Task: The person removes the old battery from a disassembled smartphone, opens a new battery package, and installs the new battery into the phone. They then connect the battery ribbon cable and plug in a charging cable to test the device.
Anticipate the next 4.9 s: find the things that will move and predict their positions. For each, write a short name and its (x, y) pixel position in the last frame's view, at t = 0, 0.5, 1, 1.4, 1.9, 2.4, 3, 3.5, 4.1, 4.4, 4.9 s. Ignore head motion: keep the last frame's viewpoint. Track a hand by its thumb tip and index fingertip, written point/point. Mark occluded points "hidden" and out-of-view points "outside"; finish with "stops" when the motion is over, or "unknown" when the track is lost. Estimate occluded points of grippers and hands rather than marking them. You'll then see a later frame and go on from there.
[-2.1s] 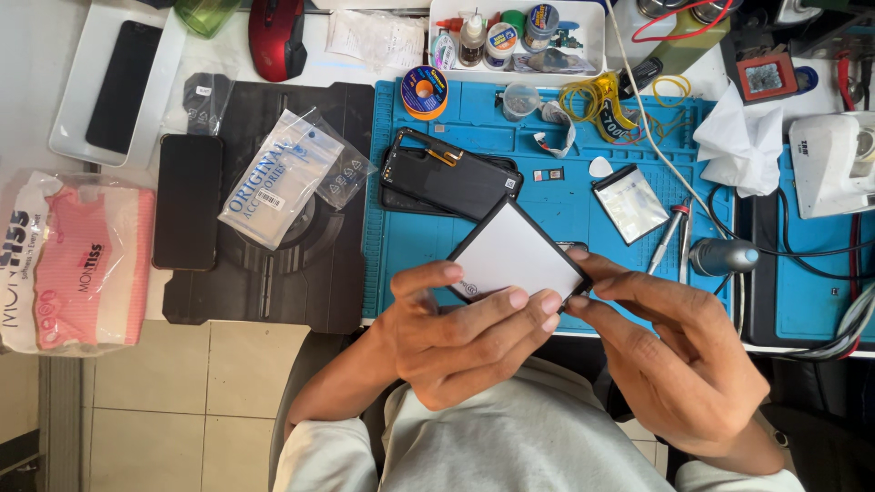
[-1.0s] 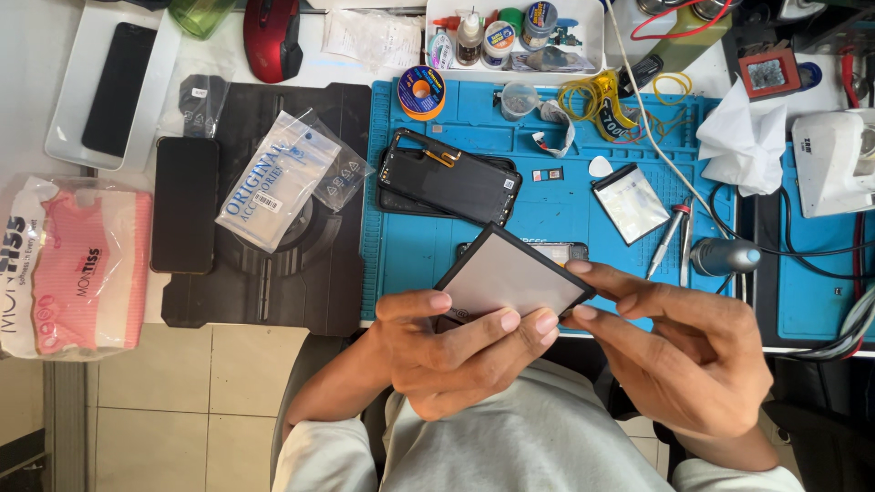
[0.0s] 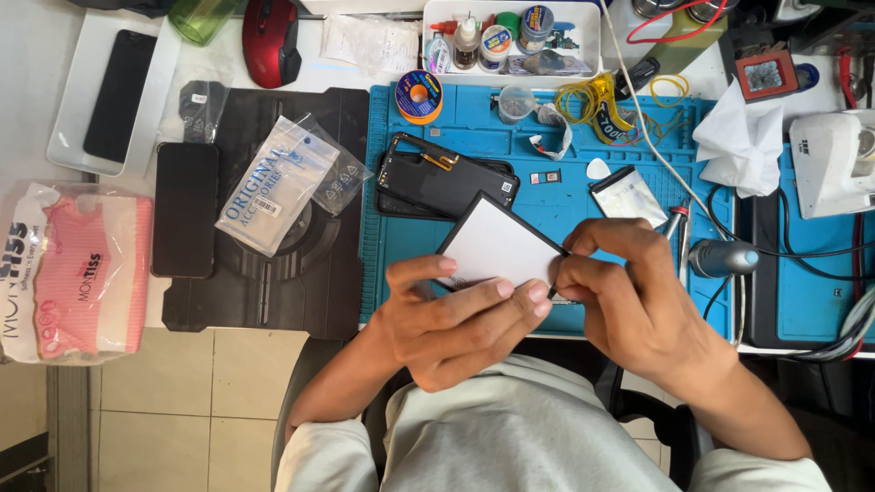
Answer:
black-edged replacement battery with printed label: (500, 253) (499, 243) (497, 242) (521, 262) (516, 272) (513, 280) (409, 269) (346, 300) (358, 295) stops
clear plastic sleeve with recycling symbols: (332, 172) (332, 172) (332, 172) (332, 172) (332, 172) (332, 172) (332, 172) (332, 172) (313, 149) (313, 150) (298, 142)
left hand: (529, 311)/(543, 313) (528, 310)/(537, 302) (521, 297)/(529, 287) (539, 269)/(523, 239) (543, 262)/(530, 247) (529, 261)/(516, 248) (386, 246)/(383, 238) (315, 284)/(313, 269) (330, 277)/(329, 263) (334, 275)/(333, 261) (338, 278)/(339, 262)
right hand: (577, 266)/(575, 266) (556, 283)/(568, 257) (571, 265)/(566, 268) (555, 251)/(558, 271) (558, 245)/(563, 267) (547, 270)/(542, 285) (454, 183)/(451, 165) (353, 160)/(323, 129) (336, 130)/(328, 130) (327, 145)/(322, 145) (325, 141)/(317, 120)

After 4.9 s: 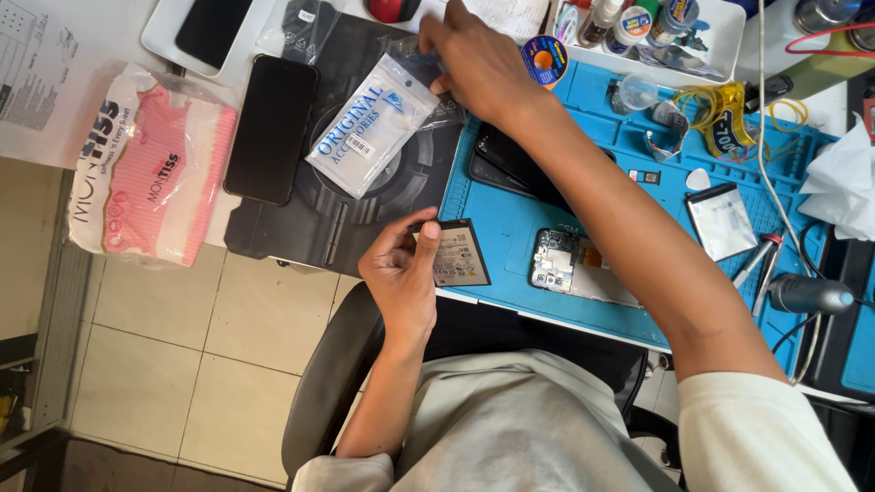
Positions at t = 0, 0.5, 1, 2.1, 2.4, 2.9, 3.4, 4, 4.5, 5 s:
black-edged replacement battery with printed label: (453, 253) (549, 244) (659, 228) (649, 258) (642, 267) (633, 270) (631, 271) (633, 270) stops
clear plastic sleeve with recycling symbols: (414, 79) (445, 70) stops
black phone back cover with orange ribbon: (539, 168) (539, 168) (539, 168) (539, 168) (539, 168) (595, 143) (664, 130) stops
left hand: (435, 227)/(433, 212) (539, 214)/(533, 196) (655, 238)/(639, 189) (627, 280)/(677, 224) (615, 300)/(647, 211) (596, 297)/(622, 230) (593, 298)/(621, 231) (592, 300)/(622, 225) (590, 303)/(610, 214) (595, 293)/(624, 214)
right hand: (439, 86)/(440, 61) (508, 68)/(496, 57) (656, 246)/(656, 229) (657, 259)/(647, 229) (655, 263)/(638, 244) (656, 258)/(643, 247) (653, 256)/(642, 245) (647, 263)/(644, 246) (652, 248)/(642, 233) (648, 264)/(634, 237)

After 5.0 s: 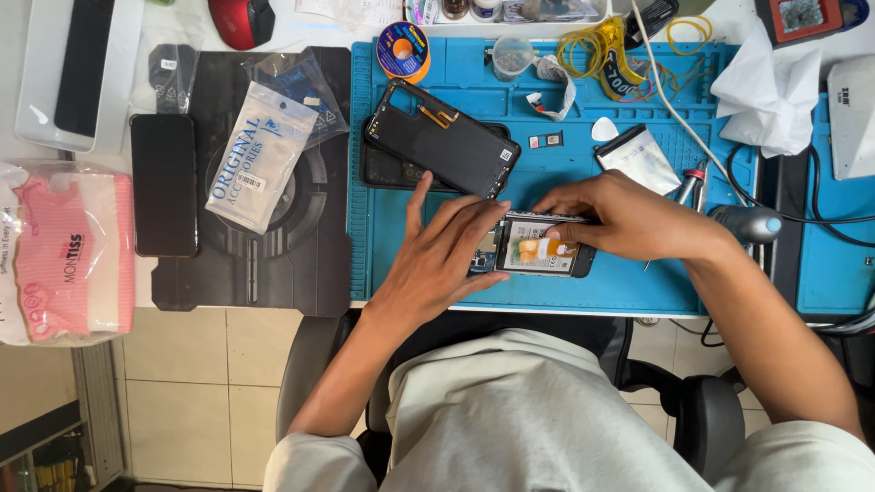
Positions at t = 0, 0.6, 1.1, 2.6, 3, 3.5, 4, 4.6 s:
black-edged replacement battery with printed label: (539, 247) (545, 222) (537, 237) (552, 266) (544, 268) (543, 267) (546, 270) (547, 273)
opened smartphone with exposed circuit board: (530, 246) (534, 190) (528, 201) (554, 235) (548, 237) (547, 236) (552, 241) (555, 248)
left hand: (507, 282)/(502, 201) (519, 228)/(519, 189) (516, 234)/(517, 198) (535, 256)/(531, 221) (538, 244)/(524, 230) (532, 233)/(524, 217) (542, 249)/(529, 220) (544, 260)/(530, 238)
right hand: (554, 238)/(537, 212) (584, 228)/(577, 189) (578, 246)/(575, 199) (562, 232)/(590, 176) (558, 246)/(583, 183) (551, 257)/(591, 183) (560, 242)/(589, 198) (567, 249)/(590, 211)

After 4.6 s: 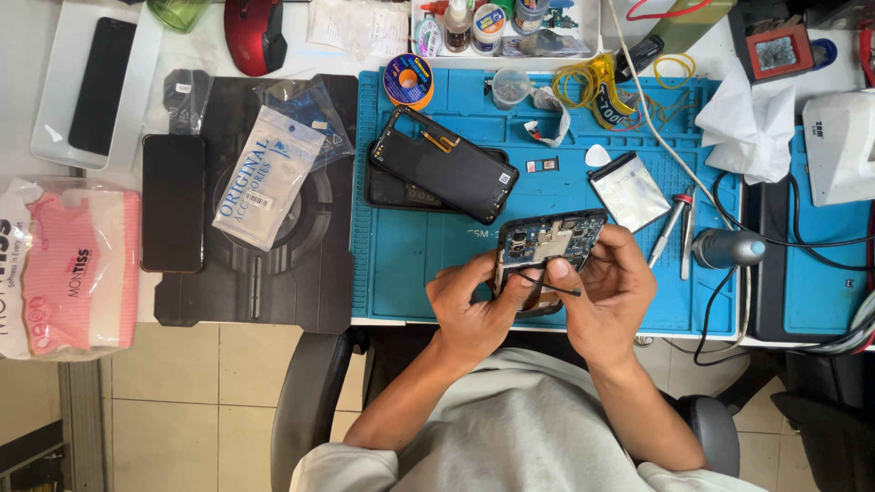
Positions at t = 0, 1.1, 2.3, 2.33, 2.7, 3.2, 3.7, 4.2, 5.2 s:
left hand: (534, 274)/(521, 253) (549, 292)/(524, 267) (547, 285)/(525, 258) (547, 284)/(524, 258) (547, 285)/(530, 262) (545, 283)/(530, 263) (542, 279)/(528, 255) (546, 283)/(532, 258) (548, 288)/(532, 267)
right hand: (556, 264)/(576, 229) (561, 290)/(579, 244) (558, 266)/(572, 243) (557, 266)/(571, 241) (558, 264)/(569, 238) (559, 264)/(575, 241) (559, 259)/(566, 228) (564, 262)/(572, 229) (557, 270)/(564, 237)

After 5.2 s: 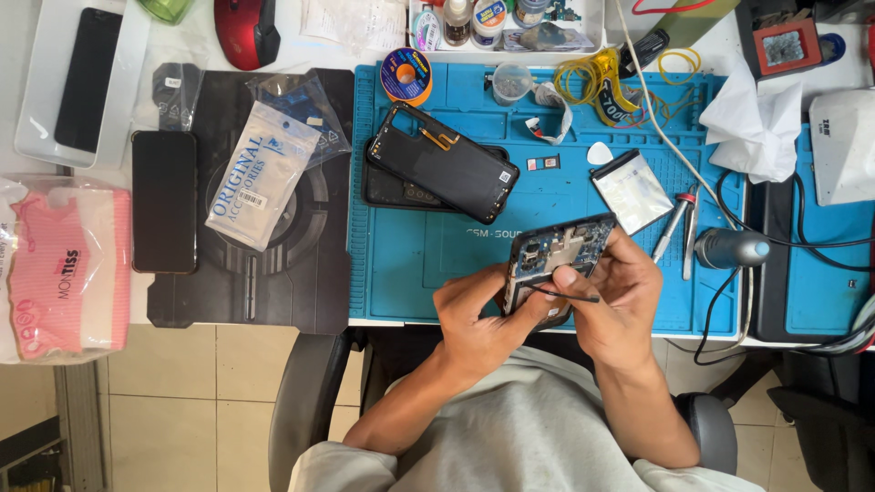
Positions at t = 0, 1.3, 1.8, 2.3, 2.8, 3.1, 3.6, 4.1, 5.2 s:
black-edged replacement battery with printed label: (541, 298) (540, 300) (539, 299) (540, 299) (538, 295) (539, 295) (529, 289) (528, 293) (523, 286)
opened smartphone with exposed circuit board: (552, 269) (550, 274) (546, 272) (547, 272) (544, 268) (545, 268) (534, 266) (532, 270) (522, 263)
left hand: (551, 288)/(535, 267) (553, 295)/(536, 271) (548, 291)/(534, 273) (548, 287)/(534, 270) (546, 286)/(528, 272) (545, 284)/(527, 266) (539, 267)/(523, 257) (541, 273)/(521, 264) (529, 258)/(519, 253)

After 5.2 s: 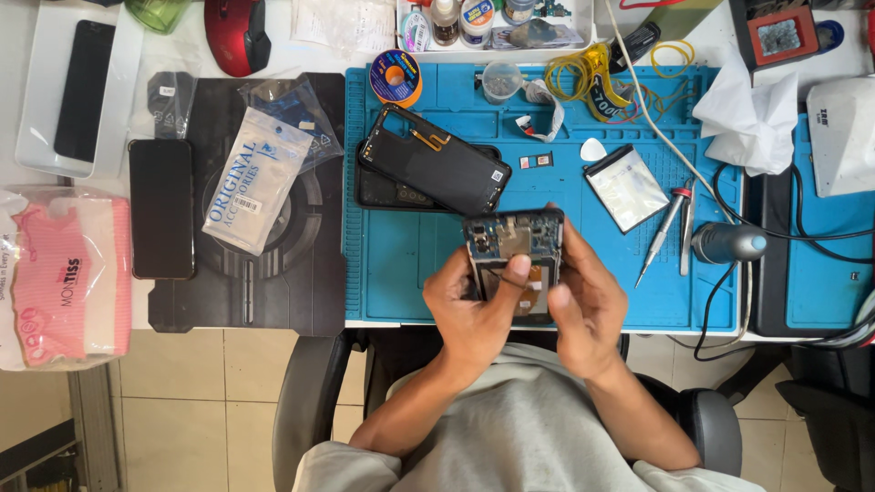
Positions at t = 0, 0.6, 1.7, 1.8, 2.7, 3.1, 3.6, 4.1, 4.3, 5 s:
black-edged replacement battery with printed label: (517, 287) (524, 286) (528, 291) (527, 291) (525, 291) (520, 288) (519, 284) (543, 295) (548, 310) (585, 353)
opened smartphone with exposed circuit board: (515, 264) (523, 260) (529, 268) (529, 266) (528, 268) (523, 262) (521, 262) (546, 272) (551, 287) (592, 324)
left hand: (522, 259)/(512, 254) (509, 281)/(514, 257) (510, 264)/(518, 256) (510, 265)/(518, 255) (527, 273)/(522, 260) (532, 263)/(520, 251) (539, 259)/(523, 247) (554, 268)/(551, 260) (558, 281)/(553, 269) (607, 322)/(603, 306)
right hand: (551, 287)/(562, 221) (541, 268)/(567, 217) (562, 272)/(575, 231) (562, 270)/(574, 229) (561, 265)/(570, 233) (558, 262)/(565, 228) (556, 259)/(562, 228) (581, 264)/(584, 233) (584, 274)/(591, 241) (626, 318)/(643, 284)

